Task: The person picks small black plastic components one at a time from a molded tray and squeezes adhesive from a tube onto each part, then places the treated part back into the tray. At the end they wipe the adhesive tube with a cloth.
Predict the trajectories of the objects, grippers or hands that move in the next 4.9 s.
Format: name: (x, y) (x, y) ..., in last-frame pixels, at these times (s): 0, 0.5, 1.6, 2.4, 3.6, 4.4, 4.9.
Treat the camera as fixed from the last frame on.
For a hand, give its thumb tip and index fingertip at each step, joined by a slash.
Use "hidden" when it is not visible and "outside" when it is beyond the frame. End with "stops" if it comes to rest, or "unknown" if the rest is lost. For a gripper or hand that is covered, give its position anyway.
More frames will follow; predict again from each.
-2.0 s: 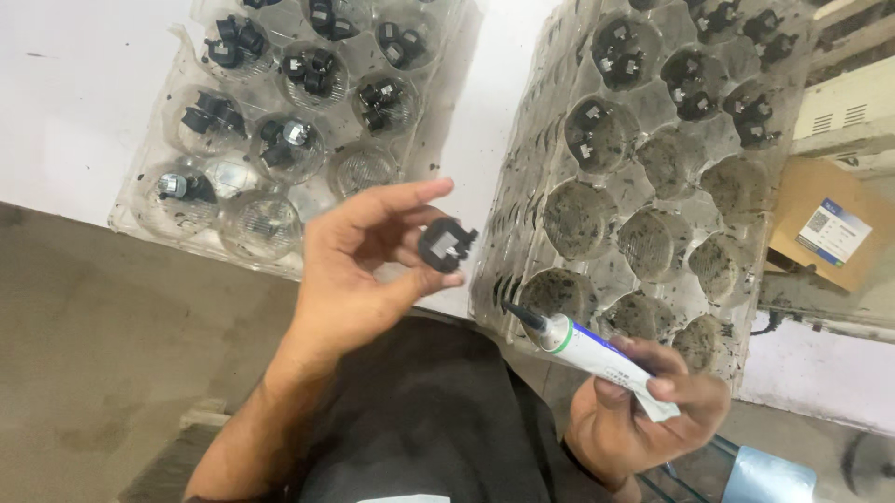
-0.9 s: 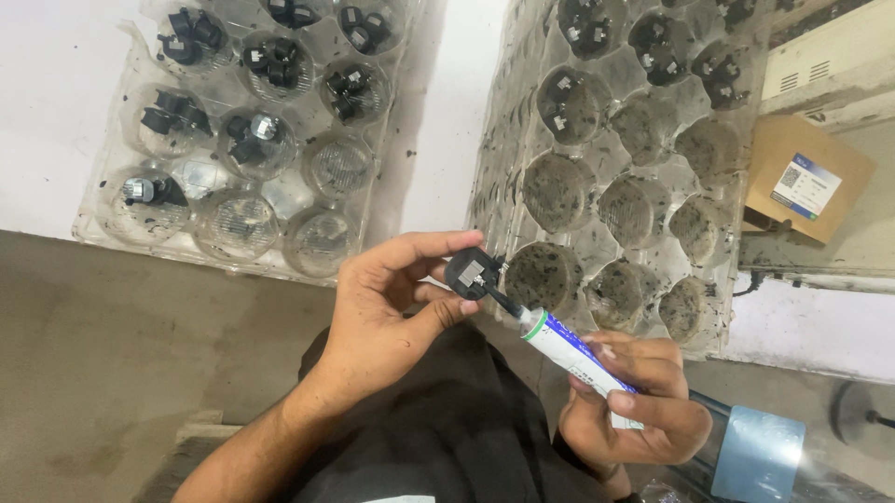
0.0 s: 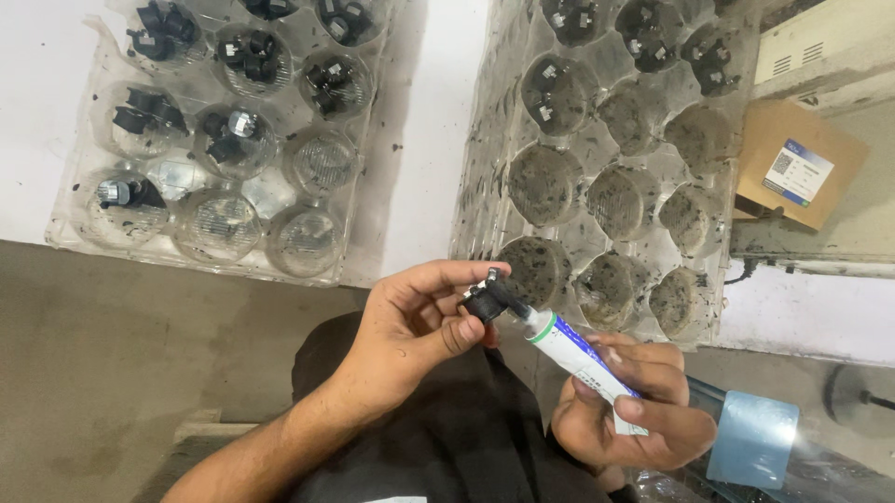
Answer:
white and blue adhesive tube: (576, 358) (577, 350) (745, 359) (637, 299) (556, 346) (546, 349) (554, 345)
small black plastic component: (484, 300) (484, 293) (562, 110) (576, 104) stops
small black plastic component: (115, 193) (115, 193) hidden (118, 194) (409, 260) (436, 277) (440, 268)
left hand: (479, 324)/(495, 272) (475, 313)/(491, 270) (553, 127)/(558, 97) (143, 208)/(111, 173) (429, 280)/(416, 236) (431, 299)/(438, 234) (440, 296)/(446, 232)
right hand: (593, 365)/(648, 386) (587, 358)/(638, 379) (759, 371)/(802, 396) (658, 305)/(691, 318) (567, 355)/(620, 365) (549, 351)/(605, 373) (555, 353)/(608, 372)

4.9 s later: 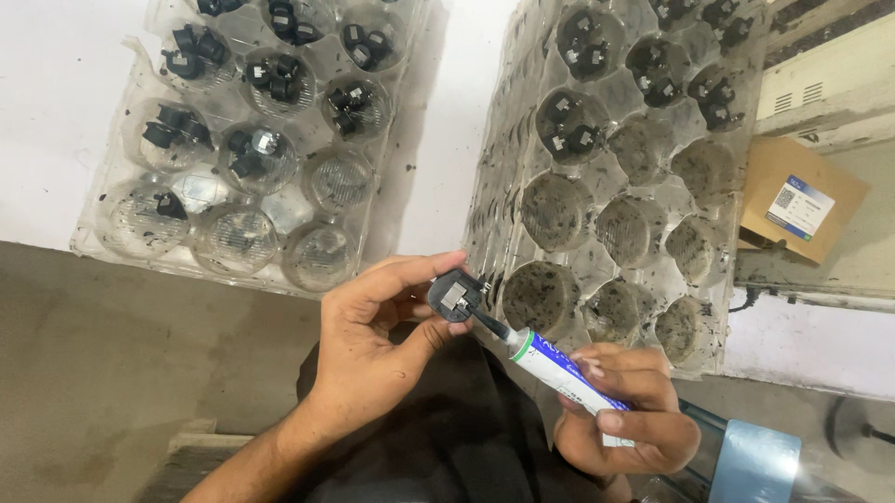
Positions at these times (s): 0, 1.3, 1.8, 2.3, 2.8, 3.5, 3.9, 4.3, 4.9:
white and blue adhesive tube: (561, 373) (581, 359) (655, 365) (760, 386) (744, 371) (631, 323) (562, 321) (565, 310) (537, 336)
small black plastic component: (454, 296) (486, 308) (511, 272) (618, 145) (633, 129) stops
small black plastic component: (171, 205) (171, 205) (171, 205) hidden hidden (167, 203) (166, 199) (161, 203) (397, 272)
left hand: (450, 321)/(459, 259) (480, 330)/(497, 283) (515, 286)/(518, 238) (611, 161)/(621, 135) (610, 144)/(622, 118) (188, 220)/(159, 195) (188, 206)/(167, 181) (174, 205)/(159, 185) (405, 288)/(390, 234)
right hand: (561, 381)/(613, 402) (592, 365)/(643, 385) (667, 377)/(720, 400) (775, 399)/(816, 424) (760, 388)/(799, 407) (643, 332)/(685, 342) (575, 334)/(615, 341) (580, 322)/(611, 312) (541, 345)/(593, 357)

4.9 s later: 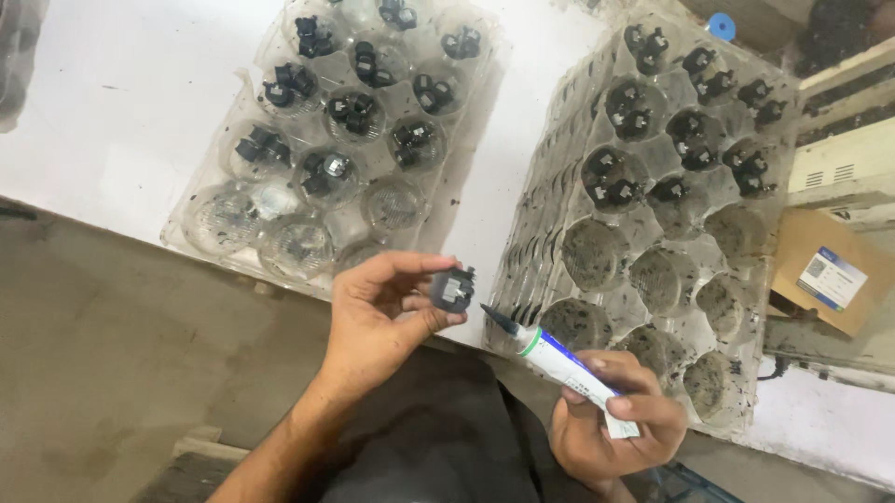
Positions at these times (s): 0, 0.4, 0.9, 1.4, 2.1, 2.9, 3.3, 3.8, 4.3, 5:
white and blue adhesive tube: (568, 369) (576, 383) (575, 372) (576, 371) (591, 366) (647, 384) (764, 442) (774, 443) (737, 411) (618, 350)
small black plastic component: (452, 289) (488, 298) (489, 295) (487, 289) (517, 310) (561, 303) (666, 221) (649, 223) (675, 223) (675, 223)
left hand: (450, 308)/(444, 257) (480, 319)/(484, 272) (482, 323)/(491, 269) (481, 320)/(488, 265) (504, 333)/(518, 293) (546, 322)/(557, 284) (637, 232)/(651, 205) (637, 234)/(629, 209) (558, 216)/(556, 182) (247, 220)/(229, 200)
right hand: (571, 378)/(621, 394) (579, 385)/(632, 408) (579, 376)/(625, 399) (578, 375)/(629, 398) (599, 365)/(646, 394) (655, 391)/(708, 418) (771, 451)/(810, 485) (780, 455)/(827, 481) (744, 421)/(781, 445) (629, 357)/(671, 373)

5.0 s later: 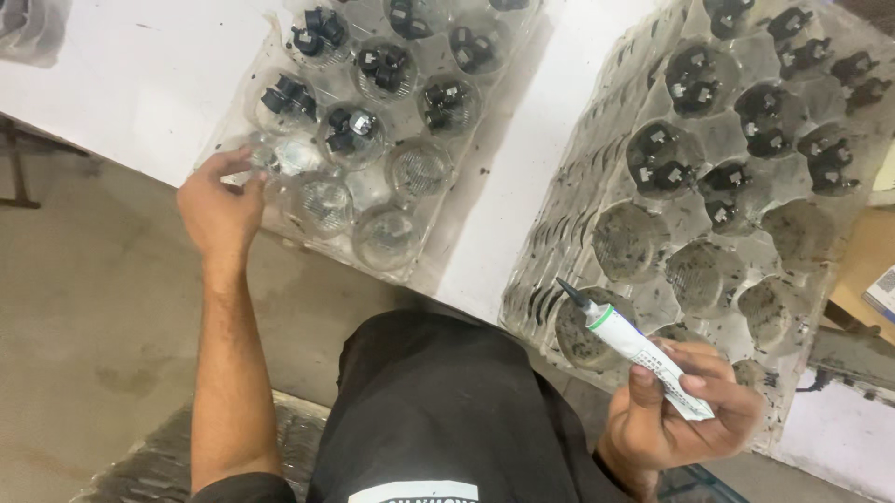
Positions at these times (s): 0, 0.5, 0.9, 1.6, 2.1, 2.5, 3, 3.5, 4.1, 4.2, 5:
white and blue adhesive tube: (639, 349) (622, 377) (655, 383) (644, 408) (639, 406) (642, 407) (677, 413) (692, 428) (762, 451) (806, 470) outside
small black plastic component: (275, 101) (280, 99) (340, 141) (562, 296) (568, 301) (568, 297) (585, 317) (625, 341) (674, 336) (679, 287) (752, 199)
left hand: (267, 172)/(250, 150) (295, 115)/(278, 96) (371, 155)/(349, 127) (553, 317)/(572, 269) (555, 326)/(582, 273) (560, 325)/(584, 267) (577, 342)/(595, 290) (606, 358)/(630, 320) (664, 351)/(681, 312) (666, 311)/(679, 268) (733, 205)/(739, 185)
right hand: (651, 359)/(696, 381) (631, 387)/(676, 413) (659, 401)/(708, 418) (647, 414)/(701, 454) (639, 405)/(697, 448) (644, 408)/(701, 453) (686, 422)/(739, 469) (703, 433)/(753, 480) (780, 460)/outside (821, 480)/outside outside

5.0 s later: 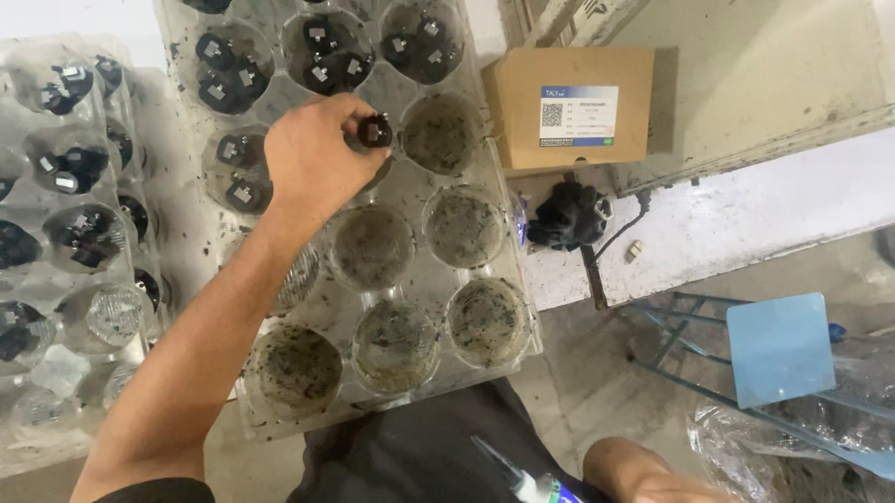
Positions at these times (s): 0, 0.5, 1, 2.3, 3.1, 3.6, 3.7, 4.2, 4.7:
white and blue adhesive tube: (548, 490) (534, 494) (583, 459) (331, 393) (333, 413) (298, 465) (294, 466) (292, 459) (299, 459)
small black plastic component: (373, 133) (369, 140) (366, 144) stops
small black plastic component: hidden hidden hidden outside outside (141, 416) (147, 411) (172, 406) (169, 404)
left hand: (379, 143)/(366, 123) (376, 152)/(366, 128) (371, 154)/(358, 113) outside (4, 355)/outside (162, 425)/(122, 377) (168, 426)/(134, 376) (187, 431)/(167, 371) (189, 429)/(164, 369)
right hand: (699, 454)/(735, 469) (674, 476)/(692, 475) (591, 470)/(625, 466) (334, 402)/(375, 394) (327, 442)/(374, 426) (304, 462)/(334, 493) (303, 462)/(327, 494) (314, 449)/(313, 488) (319, 447)/(321, 488)

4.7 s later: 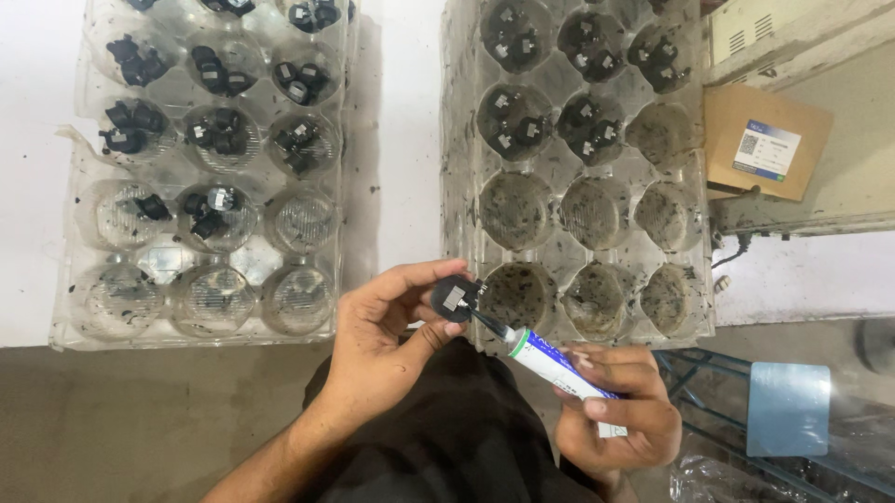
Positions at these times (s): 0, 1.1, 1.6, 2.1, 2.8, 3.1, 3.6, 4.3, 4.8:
white and blue adhesive tube: (557, 369) (574, 372) (695, 365) (745, 362) (693, 326) (655, 331) (591, 335) (574, 386) (567, 381)
small black plastic component: (454, 298) (481, 324) (537, 228) (632, 129) (653, 117) stops
small black plastic component: (152, 207) (152, 207) (152, 207) (147, 209) (140, 212) (137, 213) (141, 204) (444, 313) (462, 316)
left hand: (459, 324)/(460, 266) (472, 341)/(488, 301) (540, 251)/(538, 205) (614, 136)/(623, 120) (189, 161)/(166, 133) (142, 224)/(123, 190) (157, 204)/(140, 191) (458, 331)/(439, 288) (462, 337)/(461, 288)
right hand: (566, 365)/(601, 390) (574, 375)/(621, 398) (695, 371)/(741, 394) (750, 368)/(790, 387) (706, 330)/(740, 346) (664, 334)/(699, 350) (598, 341)/(636, 349) (572, 386)/(624, 398) (566, 377)/(612, 399)

